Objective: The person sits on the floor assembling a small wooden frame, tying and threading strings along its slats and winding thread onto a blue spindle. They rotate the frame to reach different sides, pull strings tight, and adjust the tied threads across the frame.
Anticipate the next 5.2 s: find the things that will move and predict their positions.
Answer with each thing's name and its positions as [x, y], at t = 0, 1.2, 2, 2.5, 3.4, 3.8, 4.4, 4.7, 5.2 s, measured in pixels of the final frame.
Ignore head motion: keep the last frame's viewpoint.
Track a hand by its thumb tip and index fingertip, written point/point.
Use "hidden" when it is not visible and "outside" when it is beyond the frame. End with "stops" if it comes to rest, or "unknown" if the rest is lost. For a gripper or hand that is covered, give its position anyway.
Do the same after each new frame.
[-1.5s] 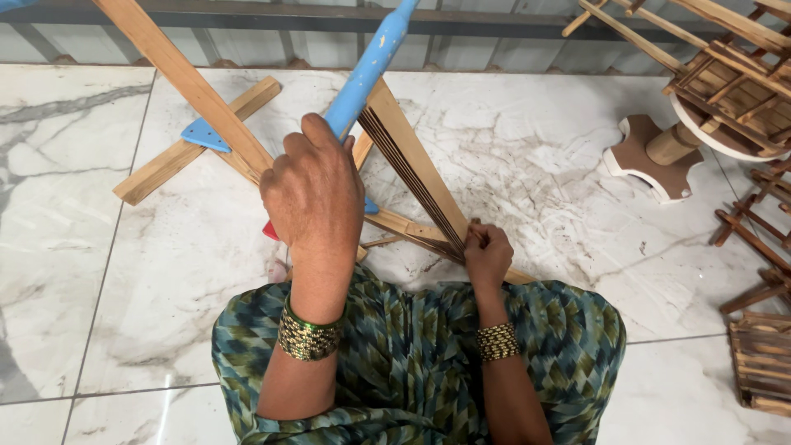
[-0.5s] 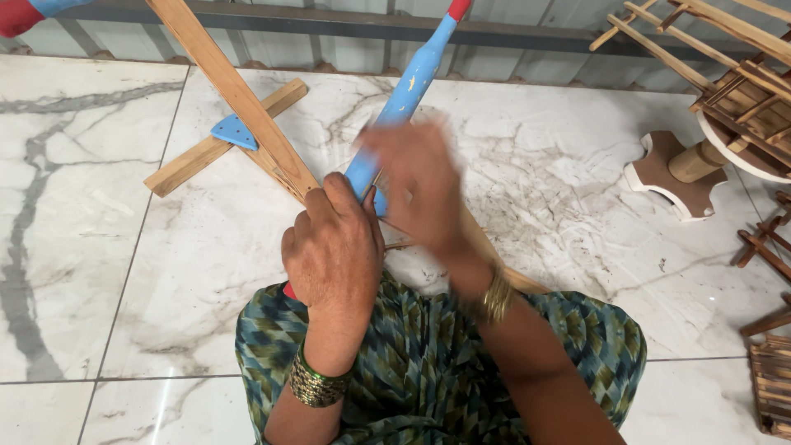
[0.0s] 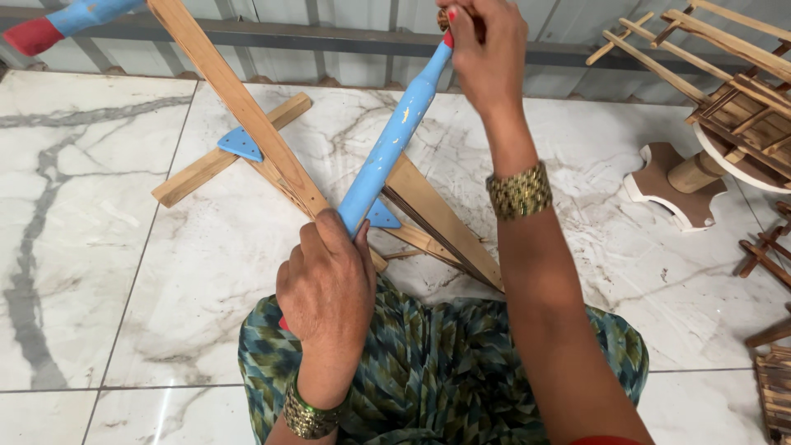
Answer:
wooden model plough frame with blue red-tipped spindle: [426, 208] [463, 231] [435, 181] [431, 174] [421, 170] [424, 198] [478, 187] [443, 185] [410, 212]
small orange patterned rag: [446, 20] hidden [476, 251] [465, 230] [438, 178] [461, 215] [515, 201] [509, 200] [469, 215]
left hand: [366, 224]/[330, 233] [364, 208]/[333, 217] [374, 171]/[344, 178] [375, 173]/[343, 177] [372, 182]/[339, 193] [366, 207]/[327, 209] [417, 206]/[374, 179] [365, 176]/[339, 168] [331, 162]/[319, 155]
right hand: [460, 9]/[447, 7] [388, 150]/[370, 132] [482, 242]/[483, 232] [474, 215]/[471, 208] [434, 199]/[435, 191] [474, 219]/[471, 218] [533, 209]/[528, 209] [522, 209]/[520, 206] [476, 222]/[476, 218]

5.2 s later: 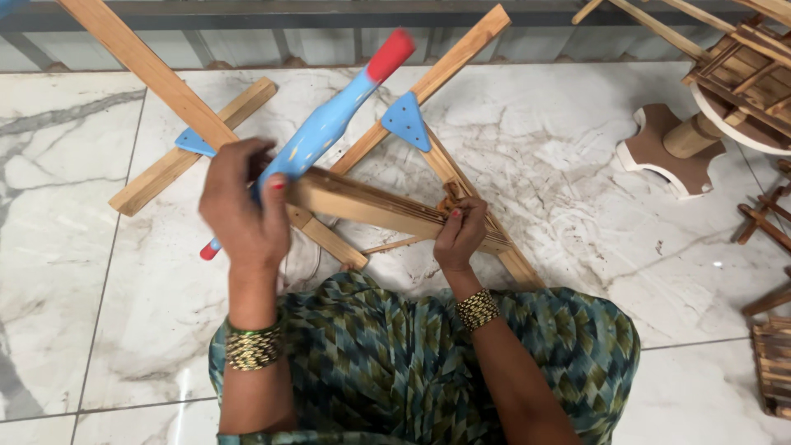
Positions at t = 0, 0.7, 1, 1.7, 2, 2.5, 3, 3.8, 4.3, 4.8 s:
wooden model plough frame with blue red-tipped spindle: [383, 208] [419, 236] [390, 232] [408, 234] [391, 228] [391, 228] [393, 227] [398, 228] [399, 225] [393, 220]
small orange patterned rag: [451, 201] [338, 186] [498, 224] [488, 216] [484, 213] [477, 208] [466, 196] [450, 178] [493, 230] [459, 216]
left hand: [277, 169]/[268, 158] [298, 166]/[285, 186] [302, 163]/[288, 180] [303, 152]/[292, 162] [303, 151]/[292, 162] [301, 160]/[290, 168] [315, 163]/[297, 173] [312, 164]/[296, 175] [316, 156]/[298, 173] [326, 149]/[305, 162]
right hand: [459, 208]/[459, 204] [348, 223]/[345, 213] [491, 230]/[492, 227] [329, 213]/[312, 196] [466, 235]/[456, 221] [479, 211]/[475, 201] [441, 190]/[449, 194] [460, 180]/[459, 173] [488, 227]/[487, 225] [467, 224]/[464, 219]

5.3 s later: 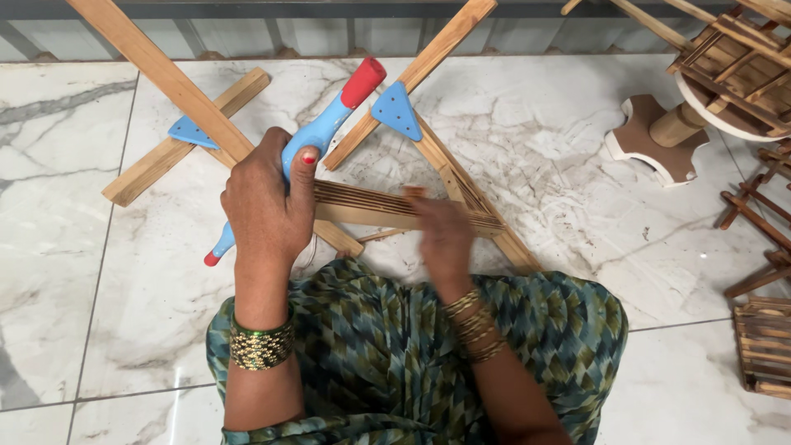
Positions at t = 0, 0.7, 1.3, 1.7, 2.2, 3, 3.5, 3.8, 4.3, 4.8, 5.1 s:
wooden model plough frame with blue red-tipped spindle: [389, 208] [407, 217] [389, 211] [417, 216] [389, 210] [382, 212] [373, 191] [407, 194] [431, 201] [389, 202] [446, 210]
small orange patterned rag: [415, 195] hidden hidden [338, 181] [471, 214] [365, 73] [364, 59] [348, 62] [320, 66] [403, 11] [347, 78]
left hand: [315, 141]/[296, 162] [330, 137]/[305, 157] [331, 135]/[309, 157] [324, 133]/[302, 150] [324, 135]/[303, 158] [322, 144]/[304, 162] [289, 102]/[331, 122] [288, 81]/[339, 110] [295, 96]/[332, 113] [315, 114]/[324, 138] [316, 92]/[329, 113]
right hand: [425, 212]/[418, 205] [335, 201]/[325, 184] [484, 219]/[477, 207] [349, 214]/[340, 185] [477, 220]/[468, 206] [399, 77]/[376, 47] [385, 93]/[373, 65] [320, 163]/[309, 153] [340, 95]/[310, 66] [410, 56]/[387, 28] [350, 115]/[325, 83]

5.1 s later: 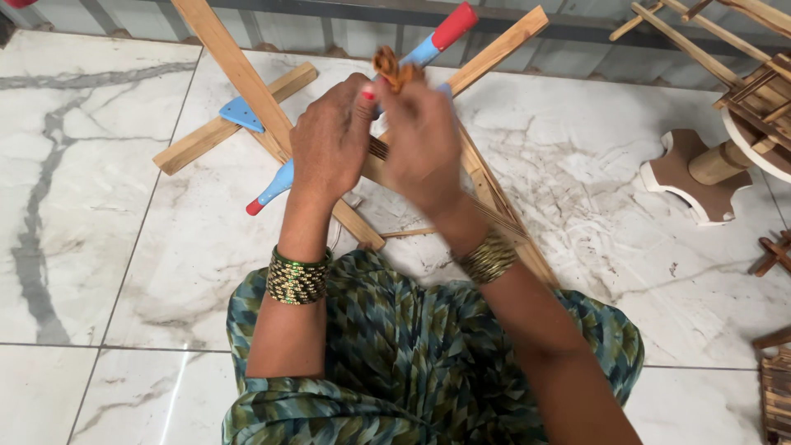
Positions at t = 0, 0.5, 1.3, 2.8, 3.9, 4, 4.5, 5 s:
wooden model plough frame with blue red-tipped spindle: [472, 210] [398, 161] [409, 178] [433, 171] [475, 187] [490, 198] [435, 158] [444, 177]
small orange patterned rag: [395, 70] [403, 46] hidden [497, 227] [404, 116] [415, 134] [431, 118] [502, 202]
left hand: [365, 81]/[372, 105] [361, 83]/[378, 89] [382, 97]/[368, 93] [410, 63]/[392, 88] [432, 38]/[396, 68] [430, 41]/[392, 73] [428, 41]/[383, 66] [410, 61]/[371, 82]
right hand: [393, 106]/[375, 73] [395, 87]/[384, 59] [418, 73]/[416, 68] [507, 217]/[505, 203] [407, 121]/[410, 110] [430, 140]/[432, 129] [437, 127]/[435, 123] [506, 203]/[508, 201]

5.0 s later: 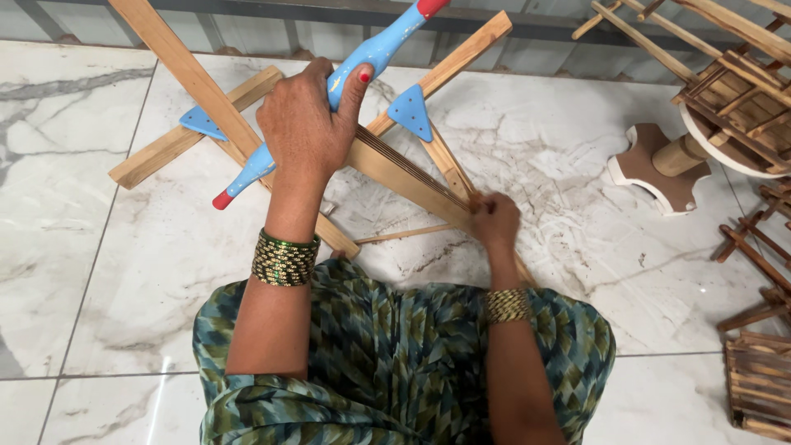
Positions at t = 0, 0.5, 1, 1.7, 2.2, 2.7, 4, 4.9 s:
wooden model plough frame with blue red-tipped spindle: [414, 183] [412, 181] [409, 187] [423, 193] [411, 173] [442, 204] [381, 212] [382, 232]
small orange patterned rag: [477, 201] [430, 166] [467, 198] [360, 135] [445, 217] [372, 162] [405, 225] [407, 127]
left hand: [371, 67]/[335, 88] [364, 69]/[329, 84] [359, 79]/[324, 105] [373, 67]/[345, 100] [379, 61]/[354, 90] [360, 57]/[363, 91] [384, 116]/[347, 94] [289, 189]/[282, 195]
right hand: [480, 202]/[483, 200] [431, 169]/[431, 168] [465, 199]/[467, 197] [354, 161]/[353, 155] [453, 216]/[456, 212] [390, 152]/[376, 134] [414, 223]/[411, 214] [418, 135]/[412, 129]

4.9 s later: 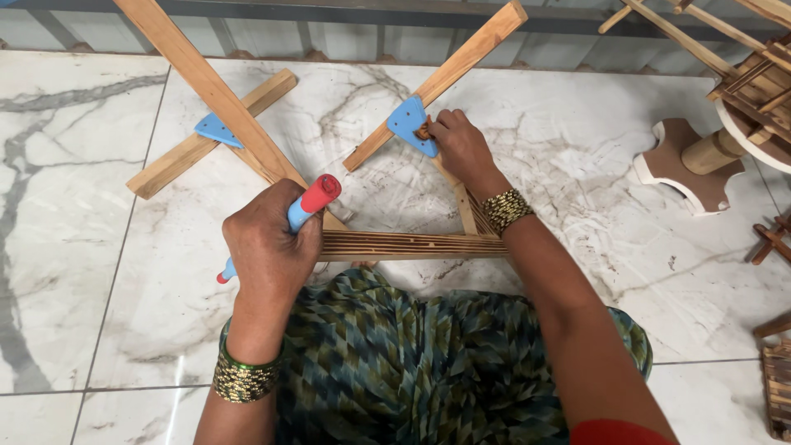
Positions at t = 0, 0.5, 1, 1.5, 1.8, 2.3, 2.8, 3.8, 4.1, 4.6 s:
wooden model plough frame with blue red-tipped spindle: [408, 246] [407, 247] [415, 245] [408, 247] [401, 248] [413, 243] [405, 244] [399, 223] [412, 197] [406, 153]
small orange patterned rag: [425, 130] [482, 220] [469, 219] [454, 164] [431, 131] [509, 237] [434, 133] hidden hidden [547, 169]
left hand: [312, 203]/[305, 210] [309, 203]/[302, 212] [310, 195]/[304, 202] [310, 218]/[309, 217] [318, 217]/[307, 230] [317, 194]/[309, 204] [314, 213]/[310, 220] [271, 168]/[265, 199] [272, 212]/[280, 190] [266, 155]/[284, 156]
right hand: [436, 138]/[430, 132] [491, 220]/[489, 217] [470, 212]/[474, 212] [466, 159]/[469, 160] [435, 127]/[433, 123] [516, 242]/[512, 237] [438, 129]/[434, 126] [495, 162]/[499, 189] [552, 144]/[546, 160] [527, 157]/[536, 159]

